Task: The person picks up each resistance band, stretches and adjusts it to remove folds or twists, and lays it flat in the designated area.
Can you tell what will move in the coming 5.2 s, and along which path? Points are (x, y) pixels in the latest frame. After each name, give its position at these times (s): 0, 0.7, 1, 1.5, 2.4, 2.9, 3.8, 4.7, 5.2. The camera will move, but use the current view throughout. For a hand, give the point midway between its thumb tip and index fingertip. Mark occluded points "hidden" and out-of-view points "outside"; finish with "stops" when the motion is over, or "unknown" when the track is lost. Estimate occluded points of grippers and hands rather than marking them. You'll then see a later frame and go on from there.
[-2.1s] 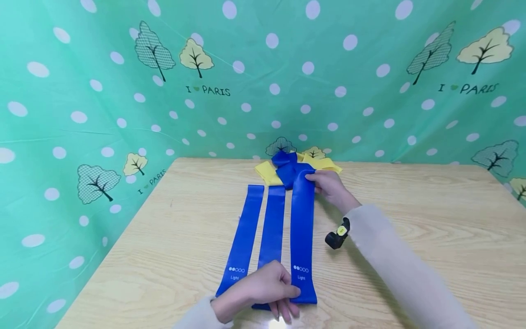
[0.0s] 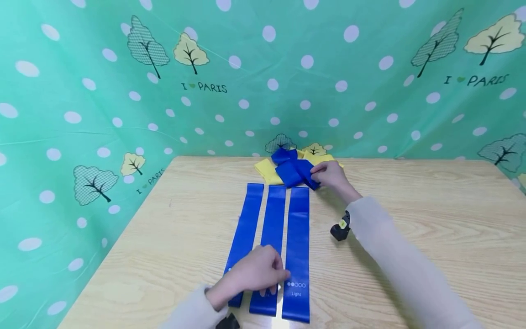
blue resistance band: (298, 172) (301, 172) (303, 172) (307, 158) (318, 157) (318, 170) (326, 165) (313, 164) (314, 173)
left hand: (283, 284) (296, 210) (295, 195) (296, 172) (315, 182) (312, 168) (313, 157) (328, 167) (321, 175)
right hand: (310, 176) (318, 176) (316, 178) (319, 152) (323, 137) (321, 154) (320, 149) (329, 153) (327, 176)

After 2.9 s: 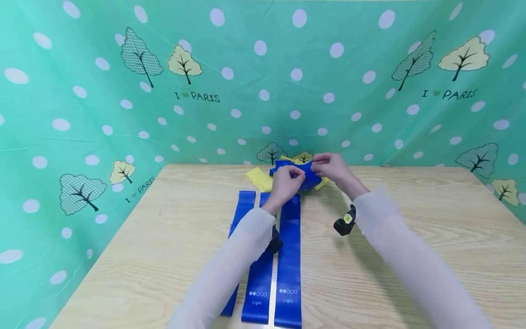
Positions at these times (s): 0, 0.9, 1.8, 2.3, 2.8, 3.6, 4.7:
blue resistance band: (307, 175) (313, 168) (303, 168) (305, 174) (313, 183) (335, 188) (336, 212)
left hand: (303, 175) (303, 164) (318, 173) (310, 181) (313, 189) (325, 212) (327, 252)
right hand: (310, 161) (310, 156) (318, 160) (317, 182) (314, 175) (328, 159) (339, 168)

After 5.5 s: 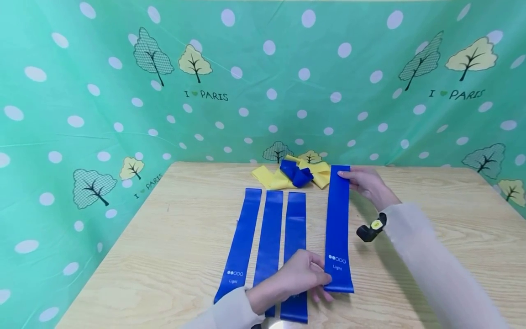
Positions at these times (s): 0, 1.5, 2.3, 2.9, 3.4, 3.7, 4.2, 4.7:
blue resistance band: (338, 227) (325, 251) stops
blue resistance band: (296, 173) (296, 173) (296, 173) (294, 172) (293, 169) (301, 166) (304, 161) (307, 168)
left hand: (331, 280) (321, 321) (321, 309) (306, 247) (293, 207) (294, 185) (303, 176) (309, 187)
right hand: (338, 173) (325, 189) (325, 184) (304, 179) (303, 170) (303, 157) (304, 147) (311, 148)

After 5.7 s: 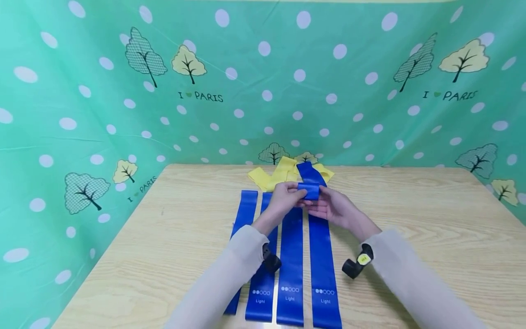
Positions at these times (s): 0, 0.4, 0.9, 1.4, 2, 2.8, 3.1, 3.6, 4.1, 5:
blue resistance band: (311, 182) (313, 187) (317, 192) (319, 195) (323, 198) (327, 202) (332, 205) (344, 218) (350, 232) (348, 251)
left hand: (304, 190) (306, 197) (316, 215) (320, 222) (319, 236) (322, 243) (332, 247) (341, 268) (357, 293) (352, 321)
right hand: (312, 190) (319, 189) (322, 185) (318, 172) (321, 163) (323, 166) (328, 168) (339, 169) (345, 177) (342, 194)

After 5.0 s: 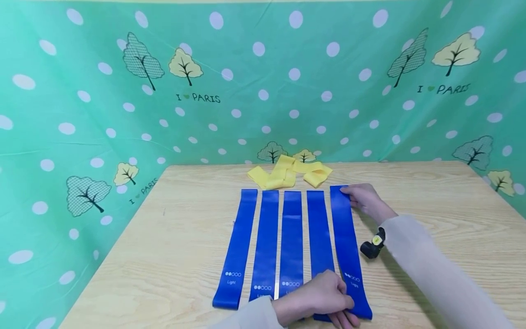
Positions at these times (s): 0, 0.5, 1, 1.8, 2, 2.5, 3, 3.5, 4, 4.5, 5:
yellow resistance band: (316, 173) (316, 173) (316, 173) (316, 173) (313, 164) (306, 162) (307, 155) (303, 151) (303, 154) (307, 155) (310, 163)
left hand: (350, 312) (354, 321) (356, 320) (338, 270) (329, 246) (306, 210) (303, 194) (289, 178) (296, 179) (307, 183) (304, 174)
right hand: (340, 190) (341, 188) (340, 183) (323, 174) (324, 172) (322, 169) (318, 155) (314, 152) (312, 156) (311, 158) (312, 171)

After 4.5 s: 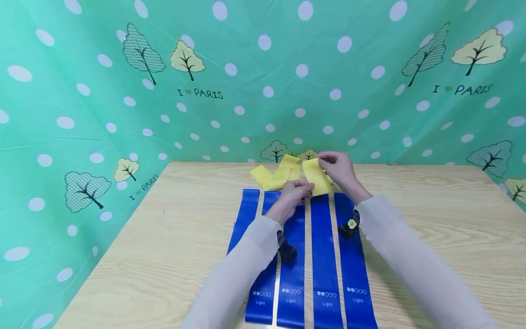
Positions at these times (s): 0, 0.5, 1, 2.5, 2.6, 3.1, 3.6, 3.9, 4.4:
yellow resistance band: (316, 177) (316, 181) (316, 186) (311, 193) (313, 193) (316, 180) (320, 185) (319, 190) (318, 197)
left hand: (312, 185) (309, 176) (304, 168) (303, 176) (305, 179) (308, 168) (311, 198) (311, 211) (308, 216)
right hand: (316, 159) (318, 173) (321, 171) (308, 178) (308, 178) (326, 186) (327, 183) (322, 191) (320, 198)

